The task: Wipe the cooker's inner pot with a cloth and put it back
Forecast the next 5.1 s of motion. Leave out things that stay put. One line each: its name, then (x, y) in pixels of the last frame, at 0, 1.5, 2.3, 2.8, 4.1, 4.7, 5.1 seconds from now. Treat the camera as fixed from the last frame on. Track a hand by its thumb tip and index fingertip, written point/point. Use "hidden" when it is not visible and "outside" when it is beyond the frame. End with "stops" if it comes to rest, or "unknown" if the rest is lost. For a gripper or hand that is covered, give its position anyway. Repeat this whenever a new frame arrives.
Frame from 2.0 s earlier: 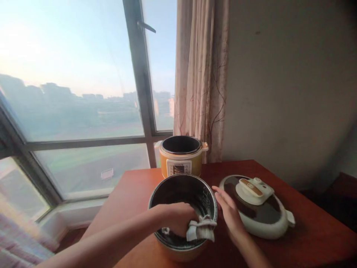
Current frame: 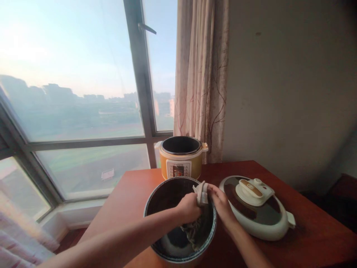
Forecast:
grey-white cloth: hidden (202, 208) (195, 227) (207, 221) (205, 210) (203, 225) (197, 211)
right hand: (208, 186)/(203, 186) (216, 206)/(213, 197) (211, 194)/(206, 190) (208, 191)/(204, 187) (216, 204)/(215, 194) (210, 185)/(207, 183) (210, 185)/(206, 182)

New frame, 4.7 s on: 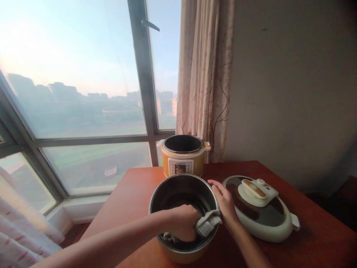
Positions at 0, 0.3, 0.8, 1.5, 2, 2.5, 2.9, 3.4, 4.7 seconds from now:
grey-white cloth: (204, 224) (199, 210) (200, 232) (198, 217) (208, 214) (206, 231) (203, 212) (214, 216) (212, 206)
left hand: (192, 236)/(196, 237) (202, 200)/(205, 201) (184, 239)/(191, 241) (204, 218)/(204, 215) (199, 226)/(204, 224) (192, 241)/(198, 239) (202, 201)/(205, 199) (205, 232)/(213, 223) (205, 220)/(211, 216)
right hand: (212, 184)/(208, 182) (212, 184)/(208, 181) (209, 181)/(205, 180) (221, 210)/(218, 201) (220, 200)/(217, 192) (215, 185)/(213, 182) (215, 187)/(212, 183) (212, 183)/(209, 179) unknown

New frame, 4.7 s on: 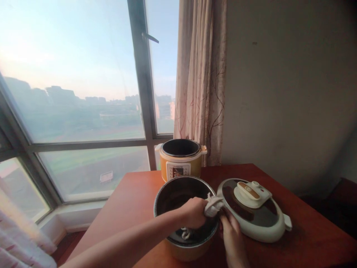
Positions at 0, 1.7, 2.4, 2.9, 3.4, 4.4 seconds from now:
grey-white cloth: (209, 208) (182, 241) (188, 211) (183, 231) (202, 217) (186, 235)
left hand: (202, 223)/(208, 219) (168, 234)/(177, 244) (186, 211)/(187, 212) (184, 237)/(182, 231) (202, 207)/(206, 209) (173, 234)/(174, 230)

